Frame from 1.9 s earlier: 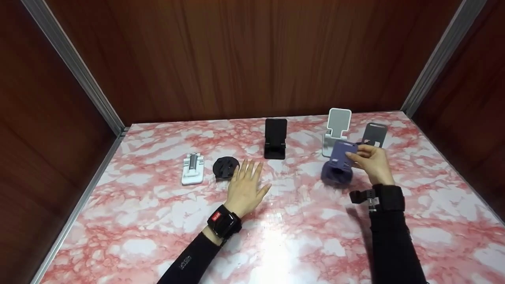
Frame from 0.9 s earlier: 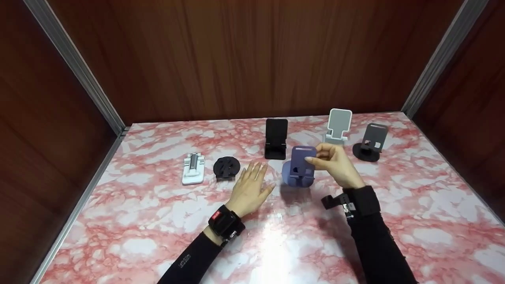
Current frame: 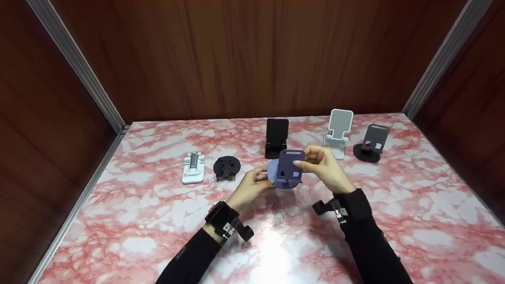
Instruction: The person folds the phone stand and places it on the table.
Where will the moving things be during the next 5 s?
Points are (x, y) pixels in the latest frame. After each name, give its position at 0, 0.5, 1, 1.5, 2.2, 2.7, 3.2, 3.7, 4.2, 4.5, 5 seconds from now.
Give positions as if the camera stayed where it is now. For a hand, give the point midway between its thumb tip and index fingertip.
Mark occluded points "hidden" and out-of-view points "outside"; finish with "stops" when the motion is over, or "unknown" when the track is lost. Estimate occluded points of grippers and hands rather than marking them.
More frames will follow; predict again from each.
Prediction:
left hand: (278, 174) (275, 175) (273, 174) (272, 168) (269, 165) (270, 166) (272, 166) (271, 167) (273, 168) stops
right hand: (301, 160) (297, 163) (296, 165) (300, 164) (300, 168) (299, 171) (298, 172) (293, 160) stops

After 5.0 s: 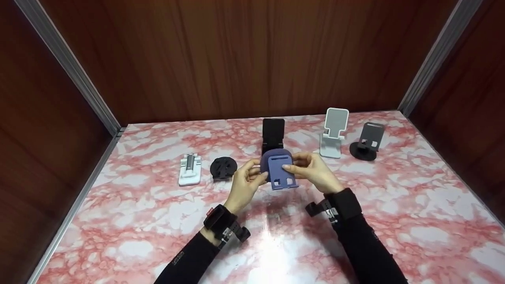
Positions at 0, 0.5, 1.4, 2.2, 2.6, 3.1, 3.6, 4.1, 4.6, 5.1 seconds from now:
purple phone stand with round base: (278, 168) (275, 169) (275, 172) (274, 172) (276, 170) (274, 171) (270, 174) (260, 170) (256, 170) (256, 167)
left hand: (271, 168) (273, 169) (273, 173) (272, 173) (272, 164) (260, 156) (243, 155) stops
right hand: (288, 163) (284, 165) (284, 168) (284, 168) (285, 165) (284, 167) (280, 168) (271, 166) (267, 160) (267, 157)

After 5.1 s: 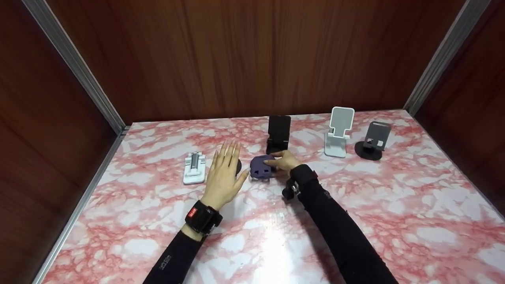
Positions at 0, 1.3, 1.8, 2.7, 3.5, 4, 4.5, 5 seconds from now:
black phone stand with rectangular base: (279, 135) (279, 135) (279, 135) (278, 135) (284, 137) (280, 133) (276, 146) (275, 161)
left hand: (248, 154) (247, 157) (249, 158) (255, 163) (256, 165) (256, 165) (256, 162) (259, 162)
right hand: (272, 156) (275, 148) (288, 129) (290, 128) (295, 128) (292, 123) (289, 136) (289, 150)

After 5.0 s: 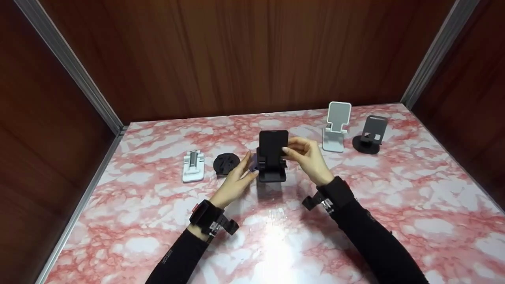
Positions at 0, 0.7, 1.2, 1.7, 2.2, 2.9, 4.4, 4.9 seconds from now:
black phone stand with rectangular base: (273, 156) (271, 162) (272, 162) (276, 165) (277, 166) (277, 169) stops
left hand: (258, 159) (265, 169) (266, 172) (270, 174) (270, 175) (272, 174) (268, 172) (268, 166)
right hand: (286, 145) (284, 151) (283, 147) (281, 153) (282, 155) (283, 153) (282, 163) (279, 162)

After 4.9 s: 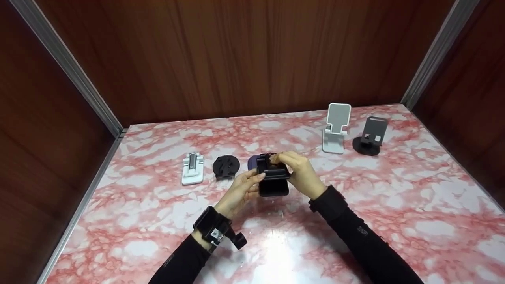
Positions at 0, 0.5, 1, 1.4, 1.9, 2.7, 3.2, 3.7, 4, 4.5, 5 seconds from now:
black phone stand with rectangular base: (273, 174) (267, 169) (263, 165) (265, 167) (266, 167) (267, 168) (267, 169) (274, 158) (282, 157) (290, 161) (290, 163)
left hand: (267, 168) (261, 164) (258, 163) (259, 166) (260, 167) (262, 171) (263, 170) (249, 154) (248, 154) (250, 159) (250, 162)
right hand: (278, 165) (277, 163) (281, 159) (280, 165) (281, 168) (283, 174) (282, 175) (287, 166) (295, 163) (303, 165) (302, 166)

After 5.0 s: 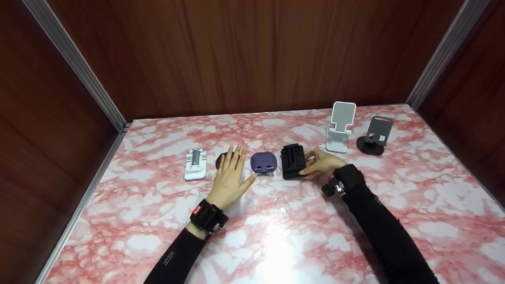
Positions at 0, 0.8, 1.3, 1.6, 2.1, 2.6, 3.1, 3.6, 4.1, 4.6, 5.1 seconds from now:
white phone stand with grey pad: (340, 127) (340, 127) (340, 127) (340, 127) (340, 127) (339, 127) (339, 128) (334, 128) (323, 124) (305, 131) (292, 141)
left hand: (254, 159) (256, 162) (256, 162) (258, 164) (280, 166) (297, 168) (296, 168) (296, 167) (293, 163) (286, 156) (283, 157)
right hand: (306, 164) (310, 162) (317, 158) (329, 142) (351, 120) (353, 116) (354, 115) (346, 115) (337, 111) (320, 118) (307, 128)

